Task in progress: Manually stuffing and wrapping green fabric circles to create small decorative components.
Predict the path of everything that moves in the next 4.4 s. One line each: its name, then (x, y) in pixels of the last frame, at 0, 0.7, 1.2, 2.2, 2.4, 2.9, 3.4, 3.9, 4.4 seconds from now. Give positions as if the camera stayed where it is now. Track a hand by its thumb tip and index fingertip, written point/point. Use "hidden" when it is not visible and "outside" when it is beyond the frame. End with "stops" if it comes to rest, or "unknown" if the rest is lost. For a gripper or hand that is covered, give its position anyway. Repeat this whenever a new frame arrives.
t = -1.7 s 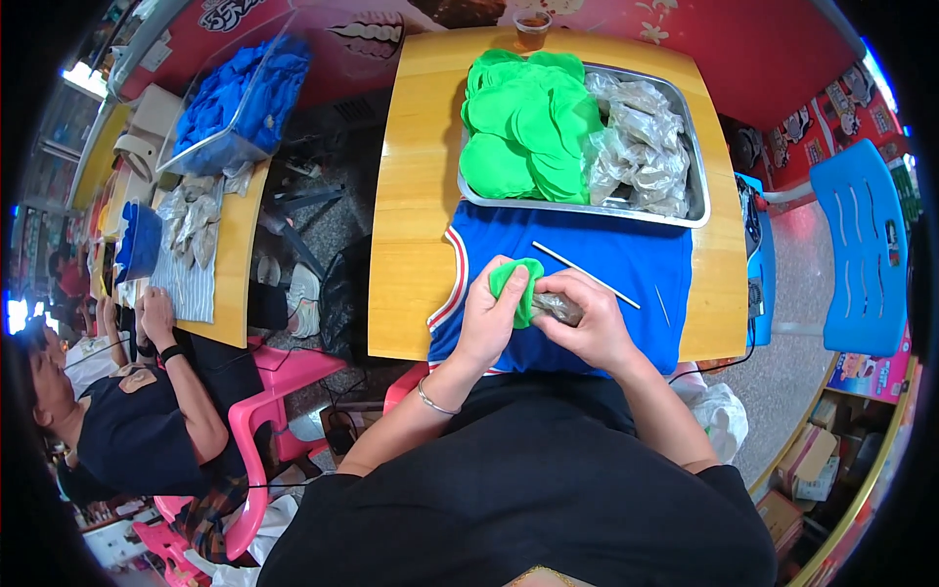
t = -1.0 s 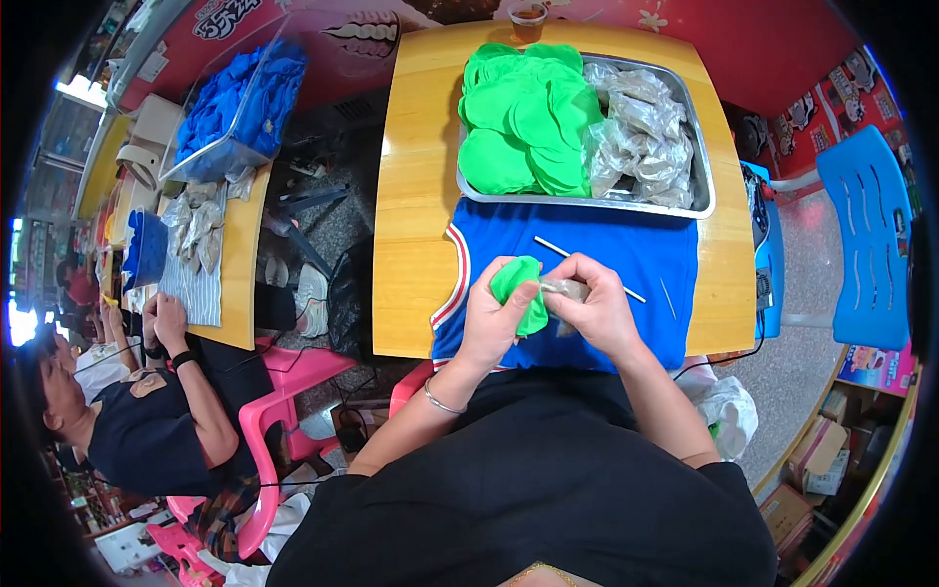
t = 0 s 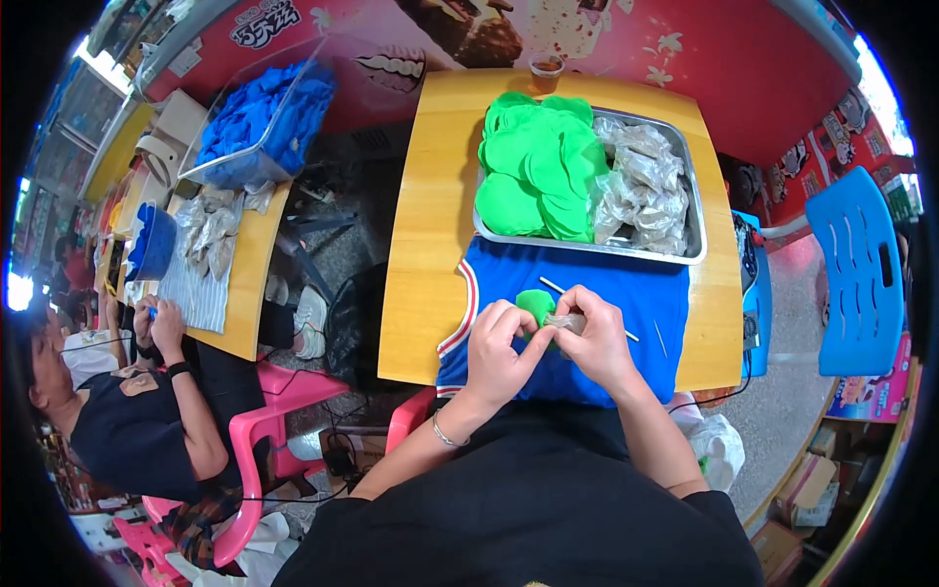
green fabric pouch: (534, 310) (553, 329) (547, 327) (549, 350) (546, 351) (549, 362) (549, 362) (548, 354) (532, 333)
small clear plastic packet of filling: (566, 321) (576, 329) (573, 322) (566, 331) (563, 337) (563, 345) (564, 348) (578, 343) (552, 322)
left hand: (558, 328)/(531, 329) (556, 335)/(542, 337) (552, 333)/(542, 332) (548, 338)/(545, 317) (538, 349)/(538, 334) (537, 348)/(538, 341) (543, 341)/(540, 339) (553, 326)/(551, 324) (518, 302)/(525, 291)
right hand: (560, 321)/(570, 313) (575, 331)/(574, 308) (574, 325)/(574, 305) (568, 336)/(566, 322) (563, 341)/(564, 324) (565, 350)/(568, 336) (571, 350)/(575, 339) (573, 350)/(567, 336) (559, 321)/(552, 311)

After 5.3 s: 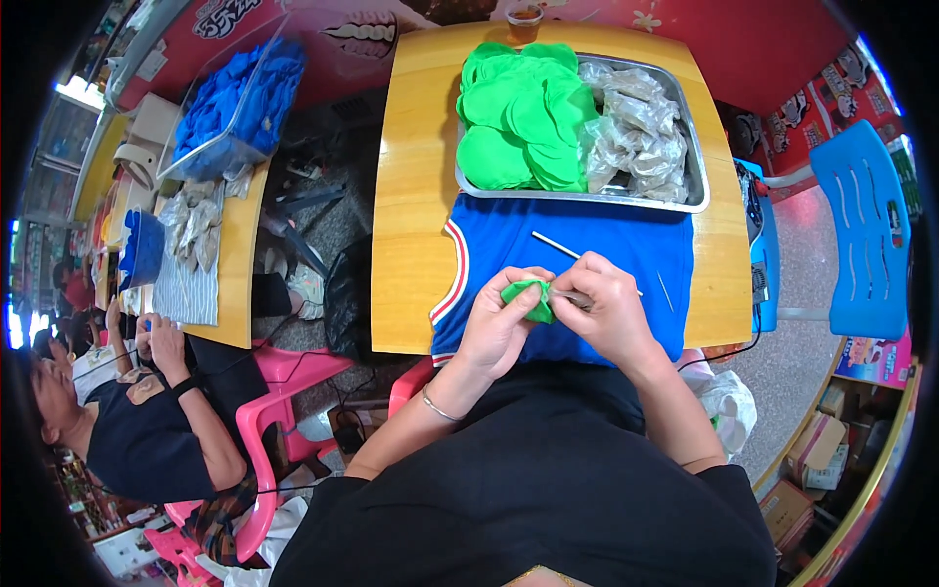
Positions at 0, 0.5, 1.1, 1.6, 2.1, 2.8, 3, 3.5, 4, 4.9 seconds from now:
green fabric pouch: (528, 299) (535, 285) (533, 279) (527, 284) (522, 282) (526, 297) (522, 294) (521, 298) (530, 306) (527, 313)
small clear plastic packet of filling: (566, 296) (575, 282) (550, 295) (545, 298) (553, 275) (546, 289) (542, 285) (541, 290) (540, 297) (537, 308)
left hand: (533, 280)/(534, 277) (555, 287)/(547, 265) (544, 285)/(536, 258) (540, 285)/(541, 268) (524, 276)/(534, 268) (529, 279)/(514, 259) (526, 298)/(512, 283) (512, 289)/(505, 289) (527, 297)/(517, 297) (516, 321)/(512, 311)
right hand: (561, 294)/(564, 286) (562, 276)/(571, 265) (565, 285)/(568, 282) (552, 270)/(557, 258) (546, 263)/(556, 255) (556, 291)/(555, 281) (556, 289)/(557, 275) (544, 295)/(545, 282) (550, 299)/(553, 289) (555, 309)/(551, 296)

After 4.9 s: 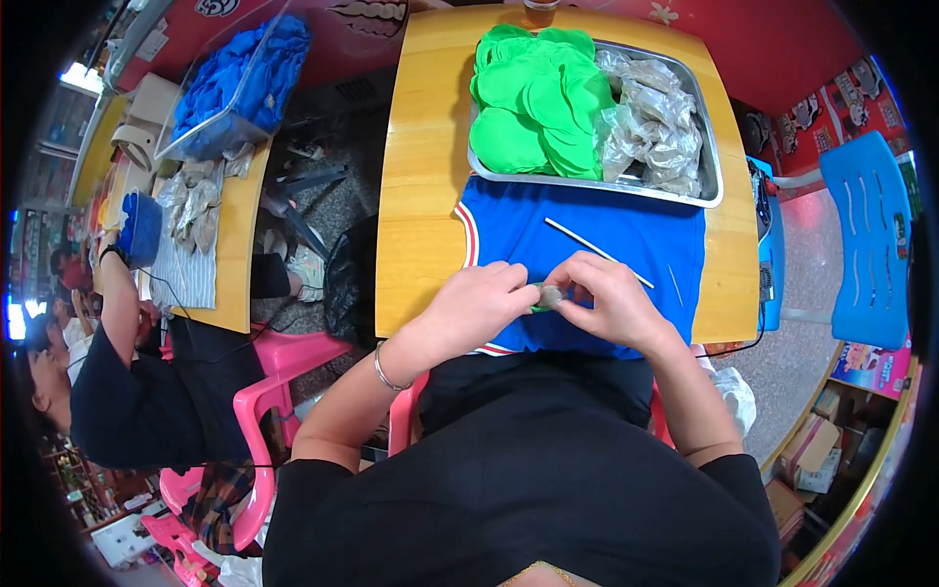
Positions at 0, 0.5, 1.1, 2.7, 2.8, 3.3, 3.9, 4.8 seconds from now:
green fabric pouch: (538, 301) (527, 297) (528, 310) (524, 307) stops
small clear plastic packet of filling: (549, 296) (539, 301) (528, 307) hidden hidden hidden hidden hidden
left hand: (526, 309)/(523, 299) (516, 314)/(517, 304) (516, 321)/(521, 312) (514, 320)/(511, 303) (518, 314)/(519, 292) (526, 315)/(528, 287) (531, 315)/(528, 292) outside
right hand: (567, 298)/(564, 285) (546, 299)/(549, 292) (548, 313)/(549, 303) (554, 307)/(550, 298) (548, 311)/(538, 298) (549, 311)/(554, 300) stops

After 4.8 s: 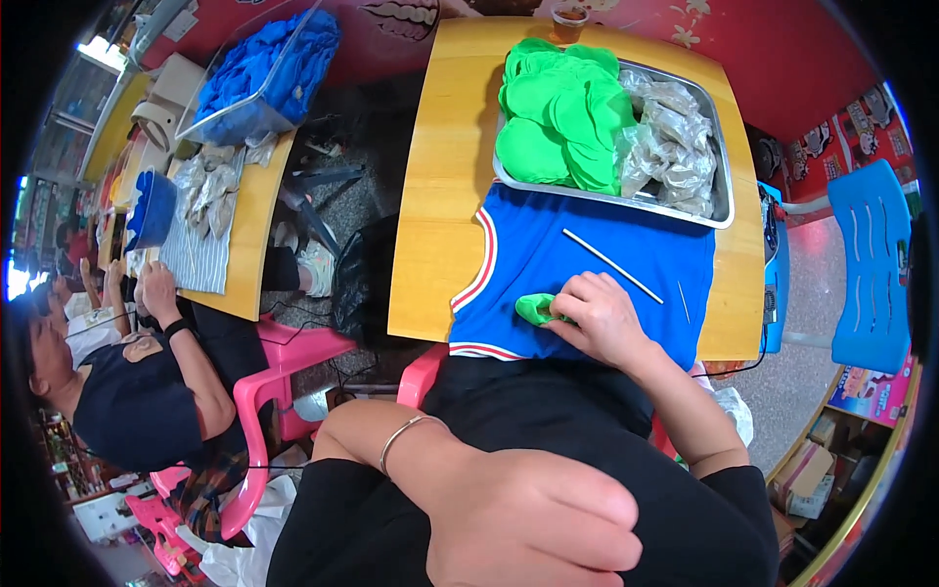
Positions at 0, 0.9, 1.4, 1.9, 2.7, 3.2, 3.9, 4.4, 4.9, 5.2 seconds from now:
green fabric pouch: (538, 308) (572, 287) (583, 263) (600, 238) (580, 229) (595, 245) (580, 253) (576, 271) (578, 253) (600, 277)
left hand: outside (581, 298)/(567, 235) (589, 274)/(569, 247) (506, 221)/(594, 222) (488, 225)/(560, 194) (497, 229)/(579, 210) (592, 269)/(585, 229) (579, 265)/(585, 246) (580, 234)/(577, 223) (594, 228)/(615, 252)
right hand: (558, 321)/(565, 311) (583, 311)/(601, 296) (600, 241)/(604, 251) (616, 220)/(624, 210) (574, 244)/(583, 212) (613, 225)/(606, 190) (599, 252)/(605, 225) (599, 269)/(613, 262) (589, 269)/(610, 263) (615, 287)/(622, 243)

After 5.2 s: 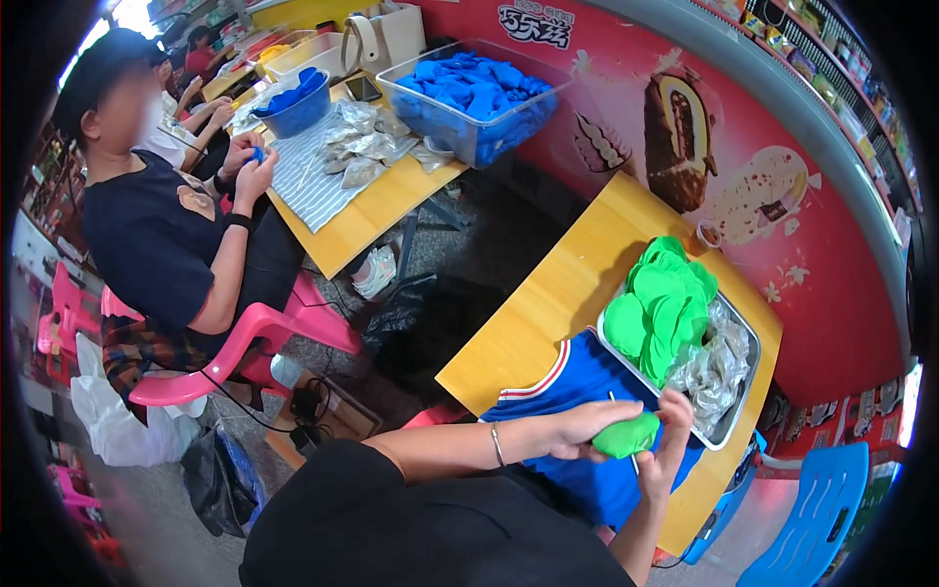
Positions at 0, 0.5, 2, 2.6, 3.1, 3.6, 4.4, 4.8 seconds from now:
green fabric pouch: (627, 434) (649, 417) (625, 427) (628, 413) (624, 418) (609, 427) (617, 432) (643, 504)
left hand: (642, 401)/(644, 424) (616, 359)/(662, 391) (629, 439)/(638, 427) (637, 413)/(643, 406) (635, 411)/(645, 403) (626, 422)/(631, 420) (626, 414)/(627, 419) (621, 510)/(655, 481)
right hand: (640, 445)/(653, 421) (684, 412)/(680, 425) (635, 435)/(650, 434) (641, 423)/(648, 422) (635, 425)/(641, 415) (619, 435)/(627, 434) (617, 427)/(633, 428) (655, 507)/(658, 513)

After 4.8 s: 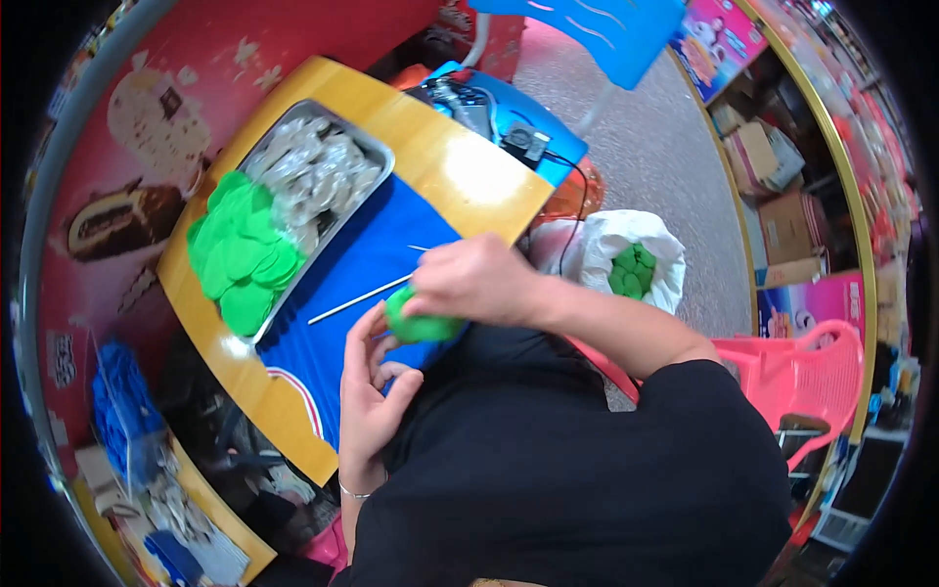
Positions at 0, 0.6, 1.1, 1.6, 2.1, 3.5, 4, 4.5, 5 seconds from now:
green fabric pouch: (420, 316) (639, 297) hidden hidden hidden hidden hidden hidden hidden
green fabric pouch: hidden hidden hidden hidden hidden (310, 343) (313, 335) (348, 360) (348, 366)
left hand: (413, 360)/(384, 308) (420, 364)/(417, 335) (432, 347)/(429, 321) (429, 340)/(429, 315) (397, 358)/(393, 336) (303, 352)/(309, 344) (299, 351)/(311, 347) (346, 356)/(336, 351) (343, 357)/(333, 350)
right hand: (425, 300)/(445, 283) (645, 282)/(652, 291) (571, 259)/(570, 259) (605, 268)/(610, 269) (620, 224)/(627, 233) (308, 314)/(303, 309) (331, 327)/(322, 326) (352, 334)/(326, 317) (362, 357)/(351, 346)

